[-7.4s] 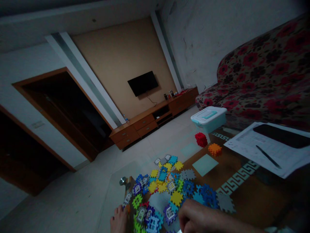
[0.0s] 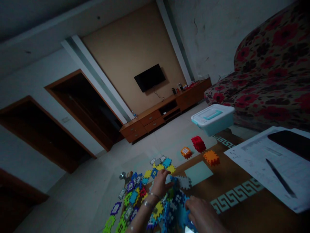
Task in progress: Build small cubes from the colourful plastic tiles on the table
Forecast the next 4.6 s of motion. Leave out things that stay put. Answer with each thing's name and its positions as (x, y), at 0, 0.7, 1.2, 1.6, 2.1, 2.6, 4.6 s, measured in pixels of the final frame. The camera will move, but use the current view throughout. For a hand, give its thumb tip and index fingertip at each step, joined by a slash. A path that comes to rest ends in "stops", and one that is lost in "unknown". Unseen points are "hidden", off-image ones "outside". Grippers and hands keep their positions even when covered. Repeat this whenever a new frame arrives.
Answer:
left hand: (170, 185)/(171, 174) outside/(179, 216) outside (157, 227)/(160, 212) (160, 217)/(158, 209) outside (129, 215)/(132, 204)
right hand: (192, 217)/(184, 215) (198, 223)/(186, 207) (191, 219)/(182, 209) outside outside unknown

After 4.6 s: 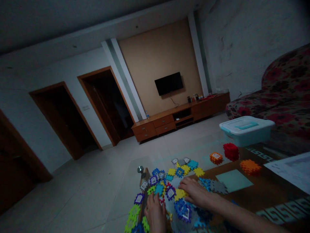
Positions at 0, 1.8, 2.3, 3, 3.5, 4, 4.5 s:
light blue tile: (169, 177) (169, 173) (216, 210) outside hidden hidden hidden
left hand: (158, 204)/(158, 194) outside/(192, 229) outside/(201, 231) outside/(195, 226) outside/(211, 232) outside/(210, 232) outside
right hand: (187, 203)/(179, 194) (171, 172)/(173, 176) (215, 203)/(214, 198) outside/(203, 232) (237, 229)/(221, 196) outside outside

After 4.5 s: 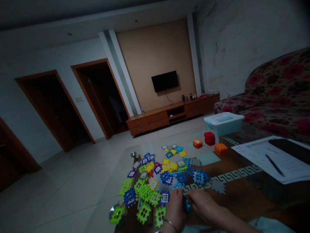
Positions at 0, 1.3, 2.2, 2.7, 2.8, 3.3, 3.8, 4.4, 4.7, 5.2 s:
stack of light blue tiles: (186, 204) (205, 152) stops
light blue tile: (179, 149) (179, 149) (179, 146) (178, 147) (177, 147) (180, 146) (204, 147) (205, 149) stops
left hand: (187, 217)/(185, 194) (206, 153)/(204, 147) (180, 147)/(181, 145) unknown
right hand: (193, 204)/(188, 203) (213, 156)/(208, 156) (207, 165)/(201, 163) (205, 165)/(199, 163) (205, 165)/(199, 164) (205, 167)/(198, 165) (207, 168)/(198, 166) (215, 169)/(208, 166) (208, 168)/(200, 163) (194, 183)/(185, 174)

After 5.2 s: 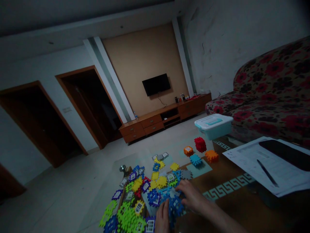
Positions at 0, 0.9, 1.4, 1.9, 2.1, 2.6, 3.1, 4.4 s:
blue lattice tile: (176, 205) outside (179, 232) (180, 230) (180, 229) stops
blue tile with white window: hidden (181, 189) (181, 188) (179, 190) (179, 192) (177, 199) (180, 201) hidden
dark blue tile with white window: (155, 198) (155, 198) (155, 198) (155, 198) (155, 198) (156, 198) (152, 201) (158, 208)
left hand: (170, 224)/(168, 202) (158, 228)/(160, 214) (167, 213)/(168, 199) outside/(176, 222) outside/(175, 221) (155, 203)/(155, 191) (151, 199)/(149, 192) (160, 223)/(157, 203)
right hand: (184, 205)/(175, 193) outside/(167, 228) (187, 190)/(184, 184) (183, 198)/(180, 188) (184, 199)/(181, 189) (185, 205)/(176, 190) (185, 200)/(180, 194) (186, 177)/(184, 181)

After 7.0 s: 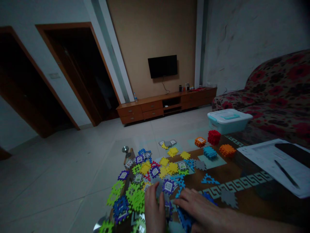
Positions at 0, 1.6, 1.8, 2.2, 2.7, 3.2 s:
blue window tile: hidden (153, 154) (159, 156) (175, 170) (208, 198) (208, 198)
dark blue square tile: hidden (139, 153) (139, 153) (142, 154) (147, 156) (149, 157)
right hand: outside/(174, 209) (158, 155)/(152, 155) (161, 159)/(156, 156) unknown

